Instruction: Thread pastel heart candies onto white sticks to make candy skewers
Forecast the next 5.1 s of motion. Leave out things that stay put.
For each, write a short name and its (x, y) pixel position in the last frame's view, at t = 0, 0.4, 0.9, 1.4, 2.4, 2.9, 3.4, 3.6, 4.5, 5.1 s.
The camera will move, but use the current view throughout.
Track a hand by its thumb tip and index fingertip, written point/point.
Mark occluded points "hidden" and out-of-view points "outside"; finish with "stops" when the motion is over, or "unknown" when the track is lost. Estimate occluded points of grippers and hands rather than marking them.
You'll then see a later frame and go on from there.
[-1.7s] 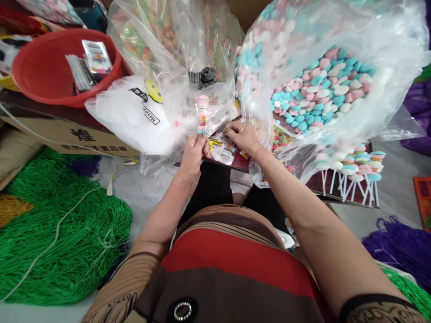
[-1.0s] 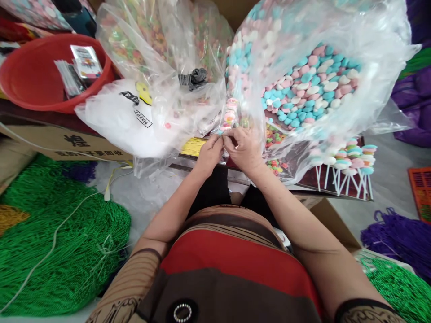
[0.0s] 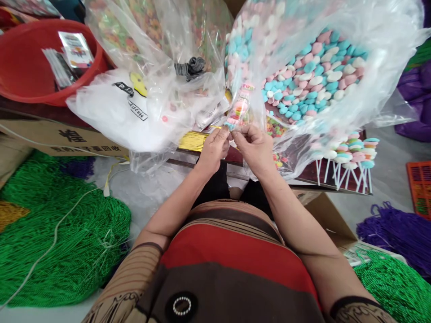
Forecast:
wrapped candy skewer with blue bottom candy: (239, 109) (251, 124) (254, 119) (241, 114) (245, 113) (270, 181) (328, 239) (323, 250) hidden hidden
clear printed candy wrapper: hidden hidden hidden hidden hidden hidden (235, 134) (239, 134) (274, 136) (275, 157)
gold twist tie: (221, 127) (236, 138) (242, 133) hidden hidden hidden hidden hidden hidden hidden
left hand: (228, 120)/(226, 139) (241, 131)/(231, 154) (243, 127)/(239, 152) unknown
right hand: (232, 131)/(233, 138) (237, 138)/(233, 133) (246, 133)/(241, 142) (240, 136)/(238, 143) (252, 139)/(248, 141) (281, 155)/(279, 162) (319, 206)/(320, 209) (315, 224)/(318, 228) (323, 163)/(297, 156) (280, 153)/(279, 152)

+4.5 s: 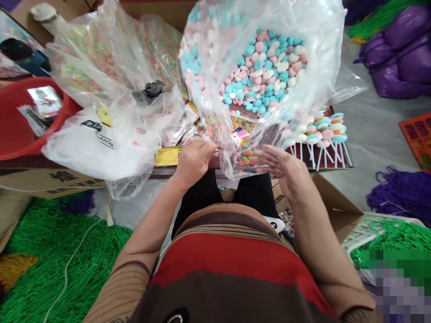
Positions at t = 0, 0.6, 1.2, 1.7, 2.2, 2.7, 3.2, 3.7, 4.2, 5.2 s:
candy skewer with pink bottom candy: (324, 126) (324, 126) (324, 126) (324, 126) (324, 126) (294, 151) (278, 155) (281, 157) (277, 161) (265, 164)
clear printed candy wrapper: (236, 138) (238, 158) (249, 159) (254, 156) (242, 155) (239, 151) (241, 153) (245, 155) (246, 159) (250, 160)
left hand: (214, 149)/(214, 151) (232, 157)/(220, 163) (239, 159)/(225, 172) (241, 151)/(232, 163) (227, 148)/(225, 154) (225, 149)/(225, 155) (224, 151)/(225, 153) (228, 153)/(231, 151) (228, 154)/(229, 154) (235, 158)/(234, 157)
right hand: (279, 155)/(263, 151) (242, 154)/(245, 152) (258, 150)/(259, 169) (277, 149)/(270, 158) (335, 145)/(326, 151) (325, 167)/(327, 163) (313, 168)/(311, 168) (319, 169)/(319, 169) (315, 172)/(312, 178) (298, 171)/(297, 177)

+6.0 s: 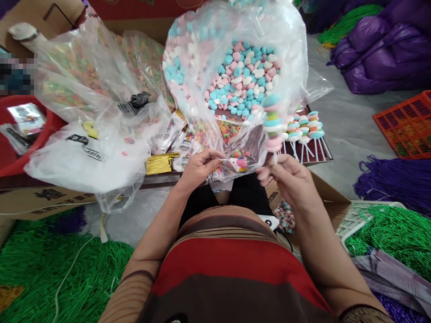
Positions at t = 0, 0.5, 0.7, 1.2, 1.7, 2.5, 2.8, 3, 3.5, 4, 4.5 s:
candy skewer with pink bottom candy: (273, 124) (245, 128) (259, 128) (250, 136) (254, 127) (257, 155) (253, 155) (254, 158) (249, 165) (241, 163) (243, 146)
clear printed candy wrapper: (237, 164) (235, 161) (238, 160) (227, 160) (209, 145) (223, 154) (223, 155) (225, 156) (231, 164) (230, 162) (234, 139)
left hand: (224, 160)/(224, 158) (224, 159)/(225, 158) (228, 167)/(224, 163) (221, 157)/(218, 163) (194, 145)/(198, 149) (203, 151)/(208, 153) (204, 152)/(210, 153) (204, 152)/(210, 154) (211, 156)/(215, 158) (212, 147)/(213, 148) (208, 158)/(219, 148)
right hand: (275, 162)/(272, 164) (241, 154)/(235, 157) (234, 161)/(238, 166) (234, 156)/(239, 170) (266, 154)/(256, 157) (283, 161)/(280, 159) (282, 161)/(279, 160) (282, 161)/(280, 160) (276, 163)/(273, 164) (265, 167)/(264, 166) (258, 163)/(258, 162)

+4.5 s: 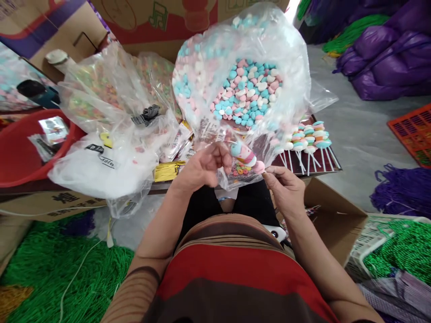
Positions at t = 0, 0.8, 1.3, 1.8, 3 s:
candy skewer with pink bottom candy: (246, 156) (227, 158) (223, 145) (217, 143) (241, 165)
clear printed candy wrapper: (236, 151) (222, 153) (222, 144) (216, 142) (241, 165)
left hand: (212, 169)/(223, 158) (225, 153)/(231, 149) (236, 165)/(238, 165) (234, 162)/(223, 174) (246, 190)/(247, 197)
right hand: (262, 172)/(262, 171) (244, 174)/(241, 183) (233, 175)/(232, 187) (236, 173)/(232, 166) (256, 181)/(233, 161)

